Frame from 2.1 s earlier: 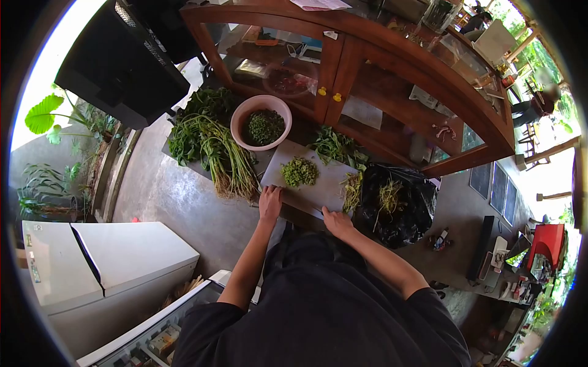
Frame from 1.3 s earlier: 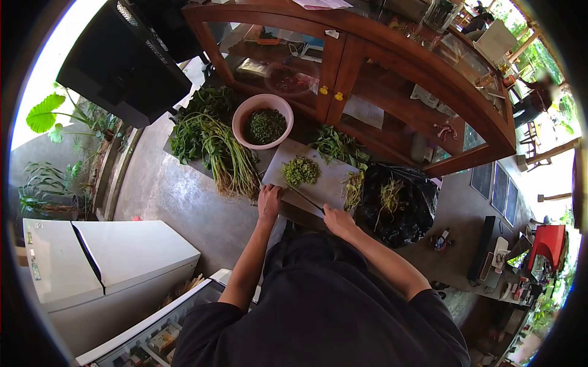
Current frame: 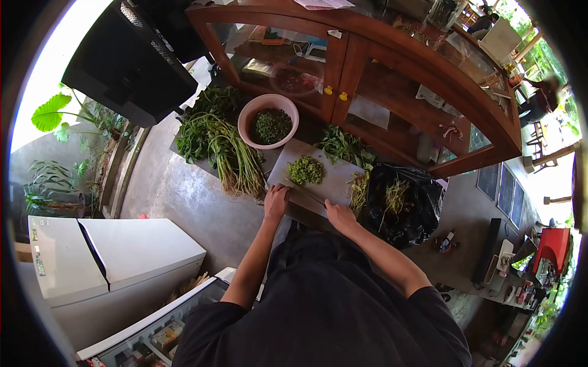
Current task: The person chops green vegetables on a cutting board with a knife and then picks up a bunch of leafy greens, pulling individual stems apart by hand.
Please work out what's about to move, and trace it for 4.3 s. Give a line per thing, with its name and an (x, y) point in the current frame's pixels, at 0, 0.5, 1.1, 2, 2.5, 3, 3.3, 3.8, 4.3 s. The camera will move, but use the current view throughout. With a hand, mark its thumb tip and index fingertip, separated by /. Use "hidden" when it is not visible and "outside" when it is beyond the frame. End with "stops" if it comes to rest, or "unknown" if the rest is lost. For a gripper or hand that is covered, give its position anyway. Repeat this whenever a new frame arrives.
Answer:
right hand: (327, 209)/(329, 200) (331, 214)/(332, 208) (327, 213)/(325, 202) (329, 214)/(331, 209) (326, 216)/(327, 207) (328, 216)/(329, 208) (324, 212)/(329, 206) (322, 221)/(327, 213) (325, 221)/(326, 213)

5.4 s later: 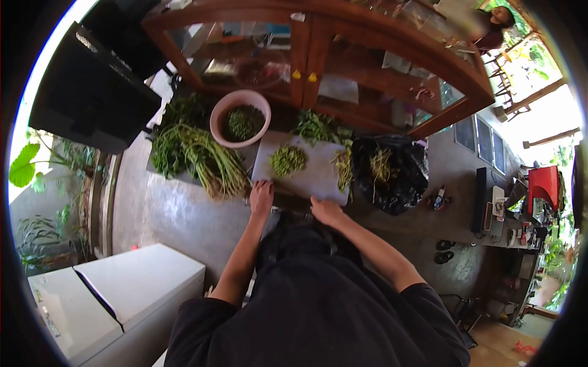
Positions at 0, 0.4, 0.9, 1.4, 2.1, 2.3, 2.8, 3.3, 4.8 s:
kitchen knife: (295, 195) (299, 191) (298, 187) (307, 178) (304, 180) (304, 180) (304, 180) hidden hidden
bunch of leafy greens with roots: (199, 155) (199, 155) (199, 155) (199, 155) (199, 155) (198, 155) (196, 163) (184, 162) (174, 163)
single long green stem: hidden hidden hidden hidden hidden hidden hidden (228, 188) (197, 175)
left hand: (272, 184)/(271, 181) (273, 183)/(272, 181) (274, 187)/(271, 183) (282, 196)/(274, 190) (287, 251)/(275, 249) (286, 252)/(276, 250) (267, 238)/(259, 236) (217, 196)/(218, 195) (189, 193)/(199, 187)
right hand: (311, 205)/(315, 199) (317, 204)/(323, 197) (319, 199)/(323, 195) (326, 184)/(327, 178) (226, 177)/(235, 159) (225, 173)/(232, 153) (217, 167)/(222, 174) (217, 182)/(220, 181) (199, 158)/(199, 152)

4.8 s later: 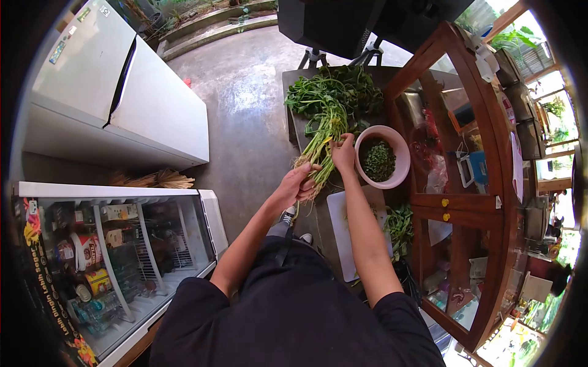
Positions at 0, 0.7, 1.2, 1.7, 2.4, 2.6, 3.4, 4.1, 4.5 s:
single long green stem: (322, 151) (326, 144) (331, 130) (328, 135) (322, 84) (323, 95) (384, 176) (396, 260) (388, 262)
left hand: (308, 161)/(319, 169) (311, 159)/(318, 163) (324, 134)/(333, 137) (325, 134)/(331, 144) (308, 85)/(323, 101) (307, 95)/(328, 108) (384, 183)/(382, 183) (395, 254)/(393, 257) (392, 258)/(391, 258)
right hand: (333, 138)/(339, 134) (352, 110)/(352, 114) (351, 114)/(347, 116) (346, 123)/(342, 126) (355, 128)/(351, 128) (352, 125)/(350, 126) (383, 194)/(393, 178) (394, 270)/(403, 264) (388, 267)/(392, 267)

